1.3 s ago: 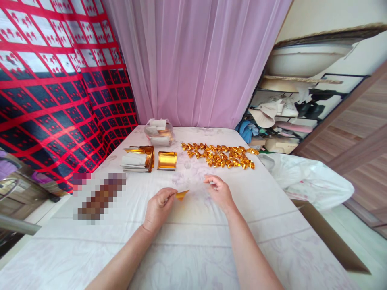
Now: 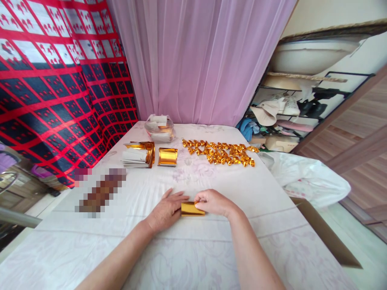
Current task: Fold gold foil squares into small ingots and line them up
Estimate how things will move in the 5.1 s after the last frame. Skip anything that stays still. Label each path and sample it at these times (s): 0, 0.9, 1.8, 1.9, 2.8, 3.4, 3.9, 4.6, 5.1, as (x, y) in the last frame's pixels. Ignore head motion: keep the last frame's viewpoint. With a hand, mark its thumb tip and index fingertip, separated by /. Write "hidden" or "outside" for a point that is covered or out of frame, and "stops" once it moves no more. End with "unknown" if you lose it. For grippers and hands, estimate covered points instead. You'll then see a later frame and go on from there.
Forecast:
gold foil square with white backing: (192, 209) (191, 202) (192, 204) (191, 203) (191, 203) (191, 203) (191, 203) (190, 201) (191, 199)
left hand: (177, 211)/(192, 205) (184, 200)/(187, 192) (183, 200)/(186, 194) (183, 199)/(186, 193) (182, 196)/(184, 195) (182, 195)/(183, 195) (181, 195)/(183, 196) (181, 193)/(183, 191) (190, 209)/(194, 202)
right hand: (198, 207)/(194, 208) (197, 196)/(193, 189) (198, 198)/(195, 195) (198, 198)/(194, 192) (199, 196)/(196, 194) stops

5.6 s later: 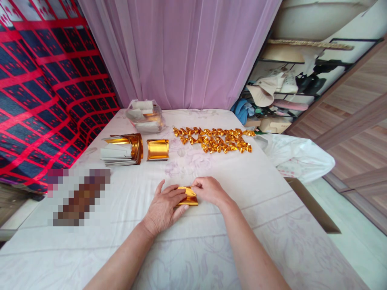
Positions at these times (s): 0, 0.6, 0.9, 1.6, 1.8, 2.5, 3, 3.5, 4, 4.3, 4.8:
left hand: (188, 206)/(191, 198) (188, 206)/(190, 198) (188, 209)/(192, 197) (187, 208)/(191, 197) (187, 208)/(192, 197) (188, 209)/(191, 196) (179, 194)/(180, 185) (176, 190)/(175, 194) stops

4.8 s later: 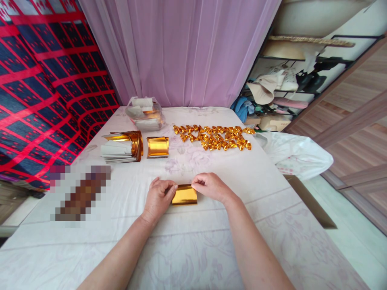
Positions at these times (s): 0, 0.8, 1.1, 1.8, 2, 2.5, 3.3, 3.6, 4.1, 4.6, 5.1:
left hand: (176, 186)/(176, 189) (177, 186)/(177, 185) (176, 186)/(177, 184) (177, 185)/(179, 187) (178, 186)/(178, 187) (181, 189)/(178, 186) (182, 190)/(178, 186) (182, 191)/(178, 186) stops
right hand: (194, 185)/(192, 188) (193, 184)/(192, 186) (194, 184)/(194, 186) (194, 184)/(191, 186) (193, 184)/(190, 186) (192, 185)/(190, 185) (191, 191)/(190, 186) (192, 193)/(189, 188) (187, 197)/(189, 188) (189, 201)/(189, 188) (200, 201)/(192, 191)

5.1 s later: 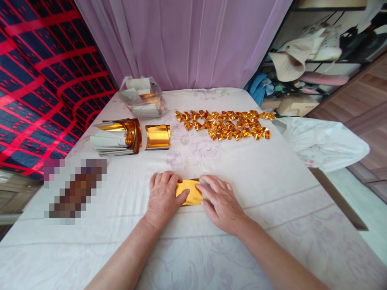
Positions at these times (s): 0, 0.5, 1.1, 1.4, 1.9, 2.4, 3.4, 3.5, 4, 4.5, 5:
left hand: (186, 190)/(181, 184) (186, 189)/(181, 183) (187, 189)/(181, 182) (187, 189)/(181, 182) (187, 189)/(181, 183) (185, 199)/(181, 183) (185, 200)/(181, 183) (185, 200)/(181, 183) (188, 200)/(182, 184) (186, 202)/(182, 184) (180, 203)/(182, 183)
right hand: (205, 199)/(196, 188) (197, 205)/(190, 192) (193, 219)/(188, 201) (191, 220)/(187, 204) (192, 221)/(190, 205) (191, 222)/(190, 205) (204, 212)/(201, 208) (206, 210)/(204, 209) (195, 217)/(194, 200) (197, 215)/(195, 200) (198, 214)/(195, 201)

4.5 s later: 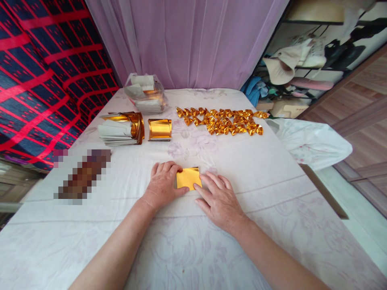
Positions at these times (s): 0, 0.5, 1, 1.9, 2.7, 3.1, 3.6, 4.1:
left hand: (186, 189)/(182, 172) (180, 189)/(182, 172) (180, 189)/(183, 172) (187, 188)/(182, 172) (179, 189)/(183, 171) (179, 189)/(182, 171) (176, 189)/(182, 171) (170, 183)/(179, 171)
right hand: (195, 199)/(194, 186) (197, 198)/(194, 187) (190, 205)/(185, 192) (202, 197)/(198, 193) (203, 196)/(199, 194) (191, 204)/(187, 193) (203, 194)/(200, 194) (201, 194)/(198, 193)

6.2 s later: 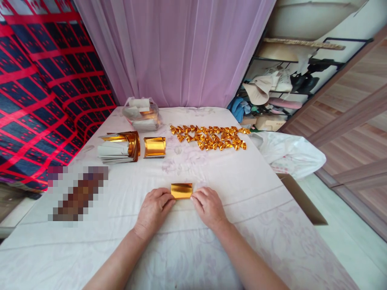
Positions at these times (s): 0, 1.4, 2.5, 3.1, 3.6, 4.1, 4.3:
right hand: (192, 196)/(191, 200) (193, 197)/(195, 202) (194, 195)/(195, 200) (192, 196)/(191, 196) (186, 195)/(191, 195) (194, 196)/(191, 196) (201, 194)/(193, 194)

